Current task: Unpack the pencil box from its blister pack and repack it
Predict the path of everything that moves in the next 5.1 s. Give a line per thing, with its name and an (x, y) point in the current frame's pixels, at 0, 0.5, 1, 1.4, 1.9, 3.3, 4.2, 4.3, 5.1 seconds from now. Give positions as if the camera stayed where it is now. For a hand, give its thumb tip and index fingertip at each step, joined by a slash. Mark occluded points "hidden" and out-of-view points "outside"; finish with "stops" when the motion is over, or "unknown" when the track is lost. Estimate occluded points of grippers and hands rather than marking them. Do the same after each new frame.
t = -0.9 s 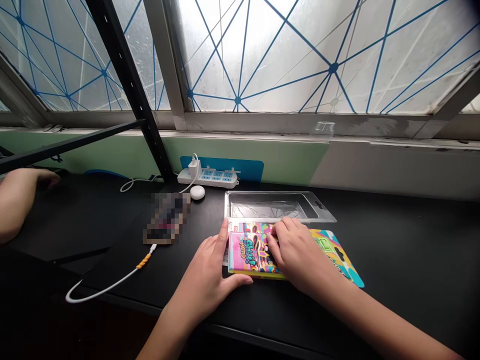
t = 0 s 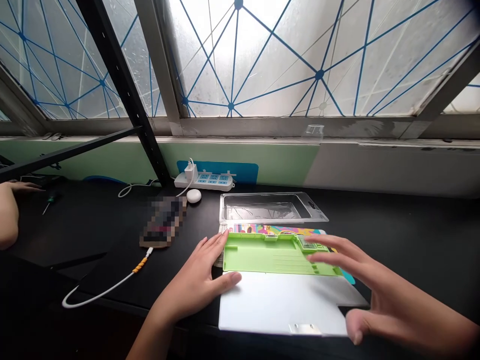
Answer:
colorful cartoon pencil box: (277, 257) (281, 258) (281, 253) (288, 232) (269, 207) (253, 206) (247, 215) (248, 216) (249, 230)
clear plastic blister tray: (270, 208) (270, 208) (270, 208) (270, 208) (270, 208) (256, 206) (249, 215) (250, 217) (253, 231)
printed cardboard backing card: (279, 231) (279, 231) (279, 231) (279, 231) (279, 231) (282, 262) (339, 239) (333, 240) (352, 247)
left hand: (235, 273)/(228, 231) (225, 254)/(229, 232) (235, 270)/(226, 230) (249, 245)/(238, 206) (247, 212)/(238, 195) (248, 207)/(245, 197) (249, 213)/(241, 214) (249, 214)/(240, 215) (256, 226)/(254, 220)
right hand: (333, 321)/(309, 263) (338, 293)/(317, 239) (323, 277)/(317, 233) (328, 248)/(321, 213) (295, 215)/(291, 200) (272, 247)/(273, 235) (313, 214)/(320, 219) (306, 215)/(308, 218) (308, 223)/(326, 229)

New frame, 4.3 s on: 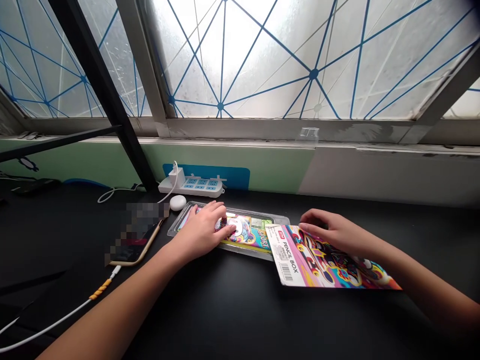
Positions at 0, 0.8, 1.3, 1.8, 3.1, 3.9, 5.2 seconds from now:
colorful cartoon pencil box: (234, 228) (234, 244) (242, 253) (264, 251) hidden hidden (268, 249)
clear plastic blister tray: (234, 230) (237, 248) (244, 256) (264, 256) hidden hidden (269, 252)
printed cardboard backing card: (330, 259) (353, 270) (339, 290) (361, 271) (275, 254) (279, 256) (271, 271)
left hand: (235, 226)/(225, 226) (242, 241)/(241, 232) (255, 251)/(254, 233) (228, 205)/(233, 206) (222, 227)/(225, 209) (226, 210)/(226, 209) (249, 269)/(254, 231)
right hand: (299, 227)/(302, 230) (301, 237)/(321, 244) (286, 239)/(297, 248) (319, 249)/(323, 243) (287, 239)/(286, 229) (290, 246)/(290, 228) (278, 277)/(270, 250)

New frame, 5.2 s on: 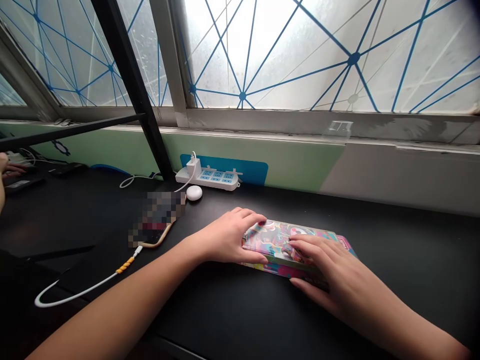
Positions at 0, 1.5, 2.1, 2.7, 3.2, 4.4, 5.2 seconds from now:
colorful cartoon pencil box: (289, 246) (293, 249) hidden hidden hidden (269, 227) (274, 228)
clear plastic blister tray: (293, 249) (294, 251) hidden hidden hidden (269, 230) (274, 230)
printed cardboard backing card: (289, 269) (287, 229) (290, 236) (285, 237) (327, 252) (366, 258) (373, 257)
left hand: (267, 264)/(274, 226) (264, 243)/(263, 234) (277, 260)/(260, 234) (232, 213)/(225, 214) (257, 220)/(244, 232) (222, 203)/(217, 213) (278, 242)/(268, 212)
right hand: (297, 276)/(290, 248) (321, 252)/(305, 238) (308, 255)/(292, 240) (305, 263)/(290, 239) (298, 268)/(283, 239) (314, 258)/(294, 231) (318, 252)/(298, 230)

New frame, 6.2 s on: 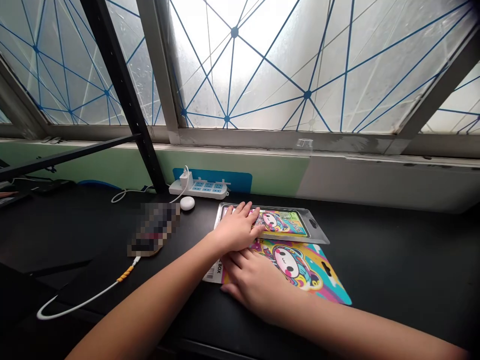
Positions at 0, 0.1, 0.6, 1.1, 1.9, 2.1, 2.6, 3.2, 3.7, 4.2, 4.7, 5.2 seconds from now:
colorful cartoon pencil box: (265, 222) (265, 221) (263, 220) (263, 220) (261, 219) (265, 219) (264, 220) (273, 227) (268, 272) (273, 266) (279, 262) (276, 266)
clear plastic blister tray: (270, 223) (270, 222) (268, 220) (267, 220) (265, 216) (270, 217) (264, 212) stops
printed cardboard backing card: (276, 268) (273, 266) (271, 258) (269, 254) (273, 246) stops
left hand: (266, 225)/(260, 209) (266, 226)/(259, 209) (261, 225)/(257, 210) (260, 224)/(257, 209) (261, 224)/(257, 209) (261, 225)/(256, 210) (254, 220)/(253, 201) (246, 228)/(247, 216) (230, 282)/(231, 244) (228, 285)/(226, 233) (235, 281)/(225, 238) (232, 266)/(228, 260)
right hand: (221, 290)/(218, 259) (221, 283)/(216, 254) (229, 285)/(221, 267) (233, 274)/(228, 276) (274, 224)/(275, 214) (273, 224)/(277, 215) (275, 225)/(279, 213) (310, 240)/(305, 222) (305, 299)/(302, 269) (319, 288)/(307, 257) (337, 270)/(313, 251) (313, 257)/(311, 246)

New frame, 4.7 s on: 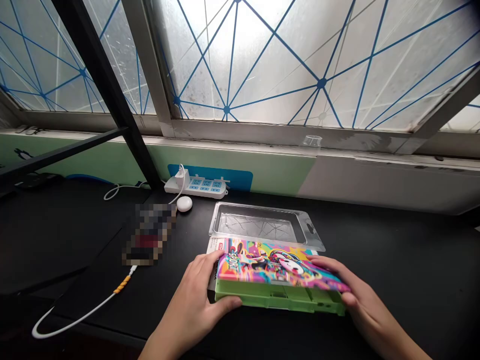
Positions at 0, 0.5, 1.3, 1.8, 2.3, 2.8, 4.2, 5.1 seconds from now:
colorful cartoon pencil box: (279, 276) (276, 278) (273, 274) (274, 282) (276, 278) (276, 276) (246, 216) (244, 227)
clear plastic blister tray: (264, 225) (264, 225) (264, 225) (264, 225) (264, 225) (264, 225) (250, 219) (244, 231)
printed cardboard backing card: (266, 249) (266, 249) (266, 249) (266, 249) (266, 249) (266, 249) (264, 280) (313, 250)
left hand: (235, 296)/(224, 250) (231, 280)/(227, 271) (230, 286)/(222, 240) (220, 275)/(220, 246) (218, 280)/(221, 247) (234, 292)/(222, 241) (250, 224)/(245, 206) (246, 225)/(245, 216)
right hand: (339, 289)/(313, 262) (314, 269)/(311, 255) (267, 249)/(262, 254) (303, 337)/(298, 342) (327, 299)/(317, 266) (330, 305)/(327, 273) (263, 277)/(260, 246) (305, 226)/(306, 229)

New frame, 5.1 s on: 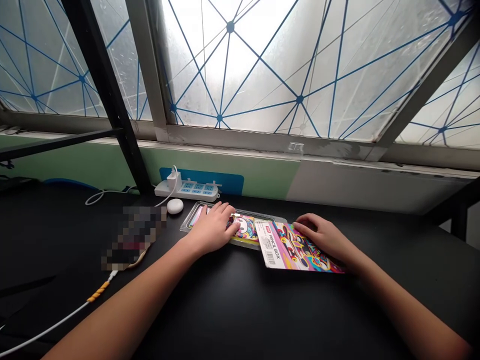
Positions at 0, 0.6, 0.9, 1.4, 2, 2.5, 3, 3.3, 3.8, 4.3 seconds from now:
colorful cartoon pencil box: (236, 226) (236, 226) (238, 227) (247, 235) (265, 242) (246, 239) hidden hidden hidden (263, 221)
clear plastic blister tray: (236, 228) (239, 228) (240, 231) (247, 237) (267, 245) (245, 242) hidden hidden hidden (265, 220)
printed cardboard backing card: (304, 247) (331, 250) (337, 251) (330, 259) (331, 257) (308, 251) (271, 237) (280, 241) (279, 244) (262, 237)
left hand: (238, 223)/(237, 215) (239, 225)/(243, 215) (240, 226)/(243, 216) (249, 233)/(249, 218) (232, 204)/(238, 204) (209, 193)/(226, 198) (214, 200)/(220, 199) (227, 217)/(225, 205) (223, 199)/(231, 207) (187, 180)/(215, 199)
right hand: (294, 223)/(296, 227) (299, 227)/(303, 234) (302, 228)/(304, 233) (294, 230)/(300, 238) (305, 232)/(310, 241) (276, 225)/(280, 218) (247, 216)/(253, 208) (300, 221)/(301, 223) (297, 223)/(301, 227) (295, 240)/(309, 240)

